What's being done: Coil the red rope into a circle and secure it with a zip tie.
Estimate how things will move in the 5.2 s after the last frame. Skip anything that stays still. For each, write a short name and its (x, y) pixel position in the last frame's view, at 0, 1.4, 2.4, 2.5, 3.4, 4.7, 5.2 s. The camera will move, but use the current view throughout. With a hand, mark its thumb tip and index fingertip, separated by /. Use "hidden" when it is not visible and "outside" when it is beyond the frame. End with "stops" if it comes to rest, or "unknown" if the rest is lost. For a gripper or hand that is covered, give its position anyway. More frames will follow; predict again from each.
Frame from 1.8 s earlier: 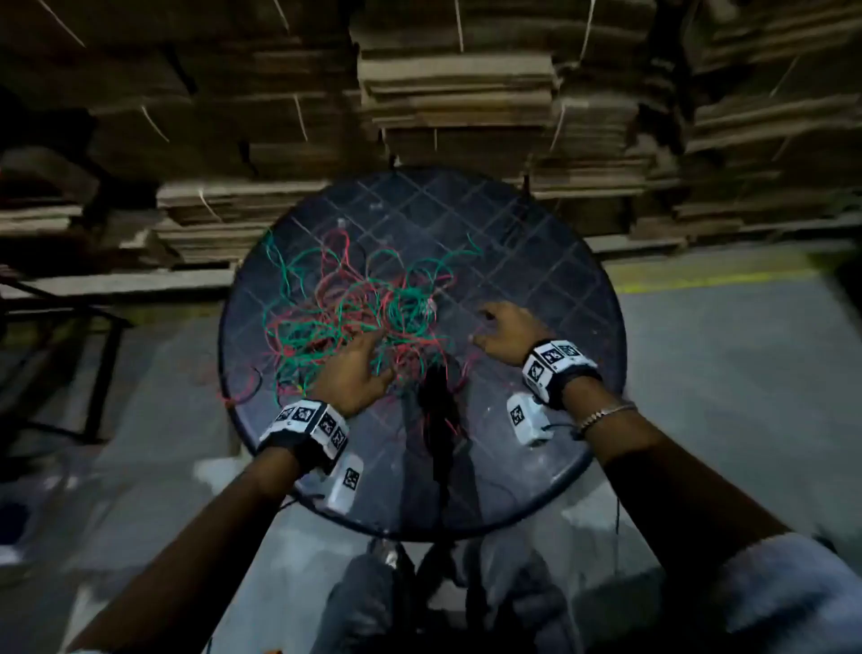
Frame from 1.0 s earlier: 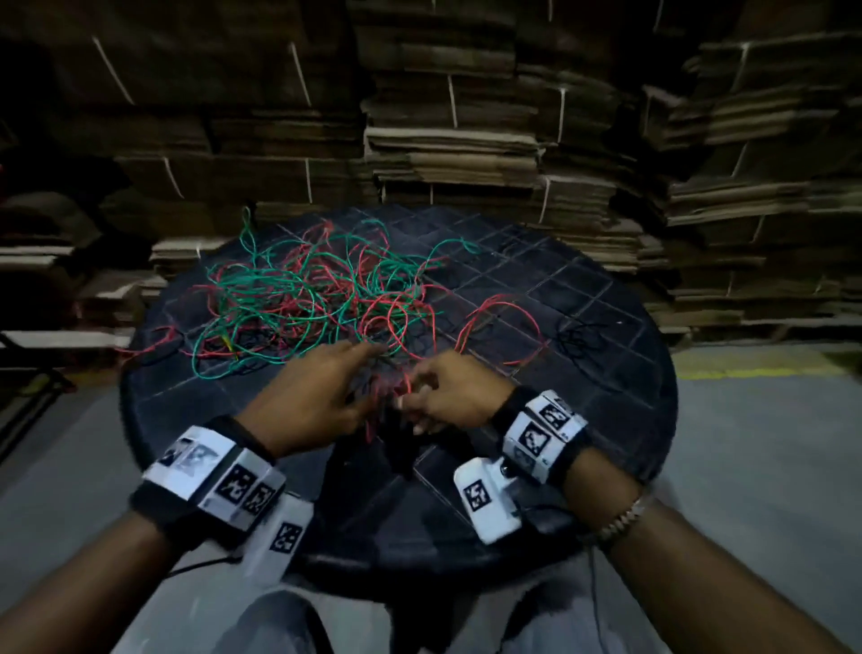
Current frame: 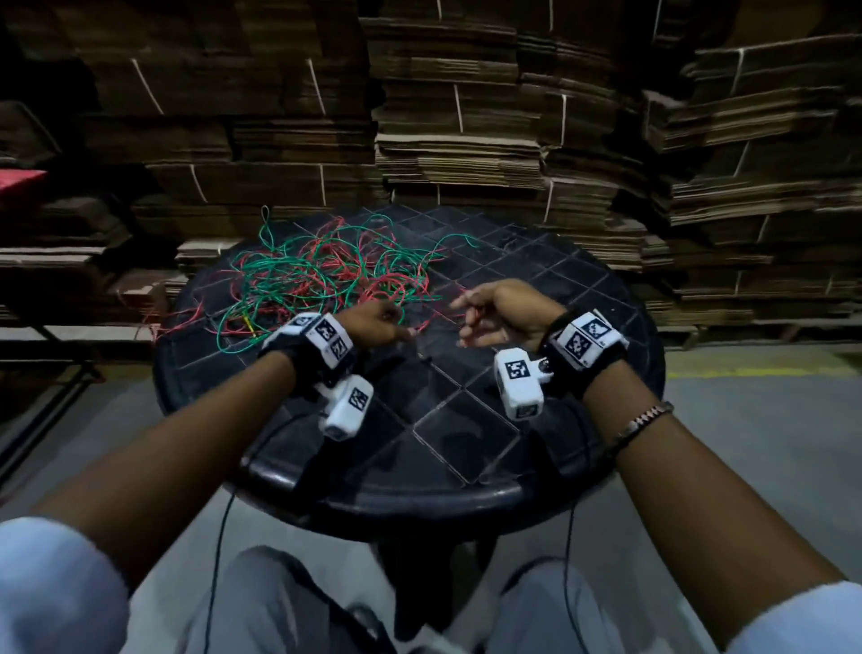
red rope: (434, 318) (452, 287) (428, 260) (443, 249) (425, 291) (447, 303) (433, 299)
left hand: (415, 333)/(406, 323) (442, 288)/(433, 313) (403, 246)/(400, 268) (407, 247)/(407, 273) (426, 267)/(400, 278) (441, 277)/(435, 295) (412, 249)/(423, 265)
right hand: (468, 299)/(455, 307) (479, 238)/(475, 237) (452, 246)/(455, 252) (474, 237)/(462, 231) (434, 299)/(413, 298) (446, 296)/(428, 294) (427, 259)/(418, 301)

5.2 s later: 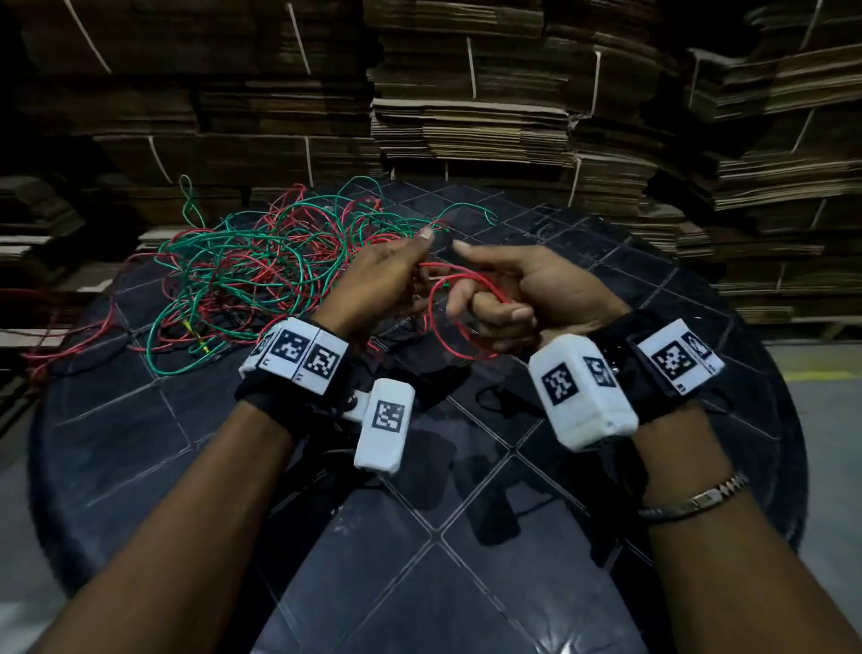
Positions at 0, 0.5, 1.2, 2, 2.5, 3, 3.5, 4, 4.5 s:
red rope: (465, 307) (544, 237) (473, 295) (552, 227) (481, 316) (471, 271) (541, 263) (482, 306) (508, 247)
left hand: (430, 229)/(445, 254) (451, 276)/(444, 312) (450, 242)/(454, 268) (451, 286)/(445, 309) (461, 254)/(421, 275) (431, 254)/(423, 283) (456, 304)/(449, 332) (453, 244)/(448, 274) (423, 276)/(431, 304)
right hand: (459, 243)/(448, 313) (580, 191)/(559, 174) (459, 264)/(435, 297) (611, 186)/(566, 174) (466, 283)/(440, 303) (487, 219)/(466, 257) (546, 233)/(535, 215) (459, 252)/(432, 308) (527, 194)/(499, 223)

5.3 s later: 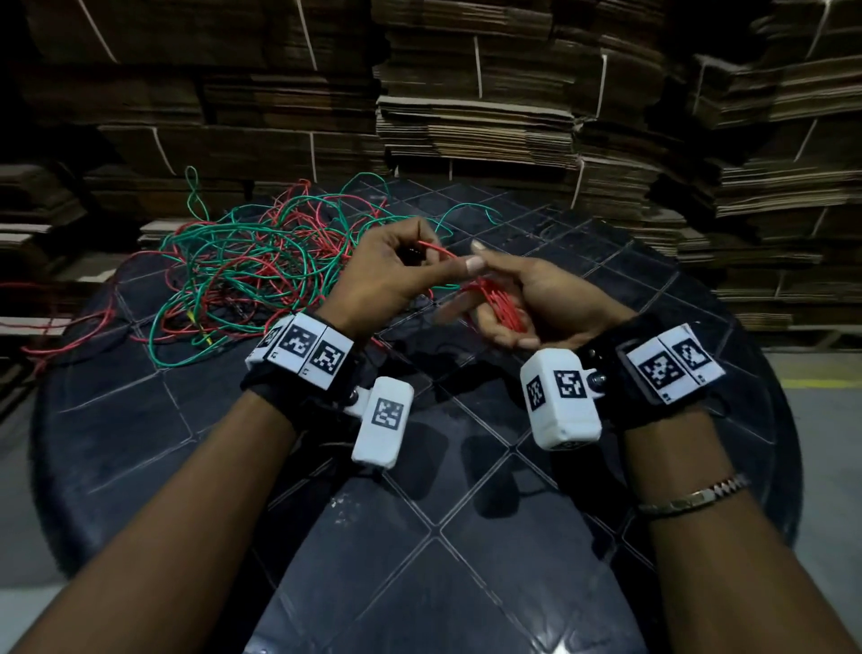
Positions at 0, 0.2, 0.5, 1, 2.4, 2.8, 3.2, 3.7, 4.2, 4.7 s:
red rope: (501, 305) (491, 309) (545, 227) (536, 276) (507, 305) (495, 309) (497, 281) (559, 236) (526, 296) (486, 305)
left hand: (472, 269)/(439, 268) (465, 261)/(435, 257) (450, 251)/(442, 295) (481, 268)/(475, 293) (485, 299)/(481, 301) (491, 311)/(449, 299) (457, 234)/(465, 283) (465, 265)/(452, 269) (459, 252)/(440, 252) (461, 225)/(459, 257)
right hand: (470, 243)/(439, 309) (497, 217)/(497, 317) (594, 181)/(568, 198) (530, 244)/(519, 238) (485, 279)/(472, 285) (467, 253)/(447, 301) (505, 214)/(467, 279) (577, 191)/(557, 172) (521, 279)/(522, 287) (481, 244)/(487, 328)

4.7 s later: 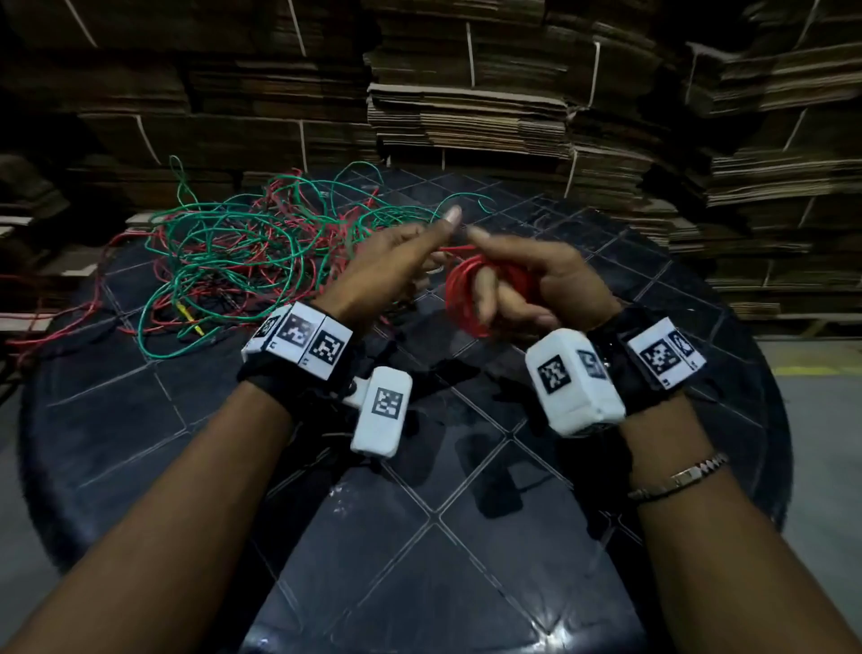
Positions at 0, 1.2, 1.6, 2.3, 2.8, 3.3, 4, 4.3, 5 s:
red rope: (482, 291) (511, 255) (563, 219) (471, 302) (568, 210) (500, 293) (501, 262) (568, 206) (487, 294)
left hand: (457, 211)/(455, 244) (432, 209)/(423, 246) (479, 264)/(438, 305) (445, 236)/(432, 265) (437, 225)/(438, 273) (477, 258)/(455, 286) (404, 190)/(414, 236) (421, 217)/(409, 267) (439, 230)/(434, 241)
right hand: (478, 229)/(484, 314) (530, 187)/(511, 264) (597, 172)/(548, 167) (445, 234)/(435, 348) (613, 160)/(581, 157) (471, 249)/(452, 262) (504, 209)/(522, 257) (608, 172)/(600, 169) (461, 237)/(442, 286)

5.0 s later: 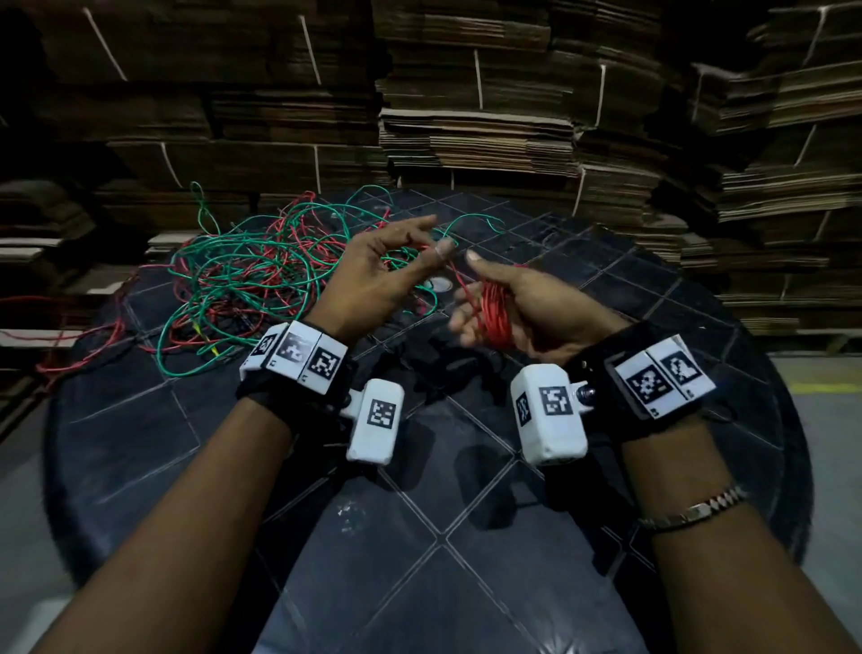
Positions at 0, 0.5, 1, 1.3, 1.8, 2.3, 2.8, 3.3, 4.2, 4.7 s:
red rope: (494, 314) (528, 276) (575, 245) (513, 296) (547, 284) (569, 286) (522, 283) (485, 316) (527, 272) (488, 302)
left hand: (447, 252)/(441, 263) (453, 245)/(443, 280) (450, 288)/(455, 297) (460, 280)/(460, 279) (444, 274)/(446, 276) (416, 229)/(410, 236) (454, 238)/(451, 240) (416, 222)/(436, 263) (464, 254)/(479, 263) (435, 238)/(434, 269)
right hand: (468, 258)/(450, 307) (537, 215)/(535, 277) (595, 205)/(571, 193) (475, 284)/(473, 308) (505, 257)/(509, 270) (552, 248)/(549, 254) (481, 257)/(476, 281) (477, 252)/(483, 343) (508, 237)/(481, 268) (477, 245)/(426, 314)

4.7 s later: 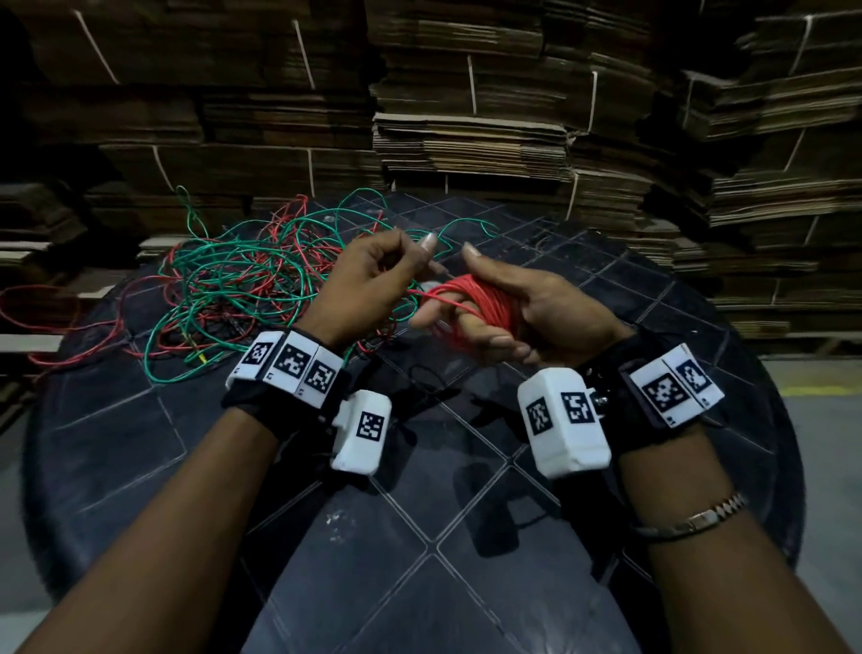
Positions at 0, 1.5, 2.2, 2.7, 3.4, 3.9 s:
red rope: (480, 306) (463, 297) (460, 297) (475, 300) (442, 308) (456, 301)
left hand: (426, 241)/(425, 273) (440, 246)/(452, 261) (440, 247)/(454, 269) (454, 257)/(471, 289) (436, 266)/(450, 265) (442, 270)/(459, 288)
right hand: (468, 249)/(416, 318) (474, 258)/(406, 285) (472, 280)/(407, 283) (465, 220)/(457, 282) (446, 283)/(435, 282) (474, 284)/(452, 286)

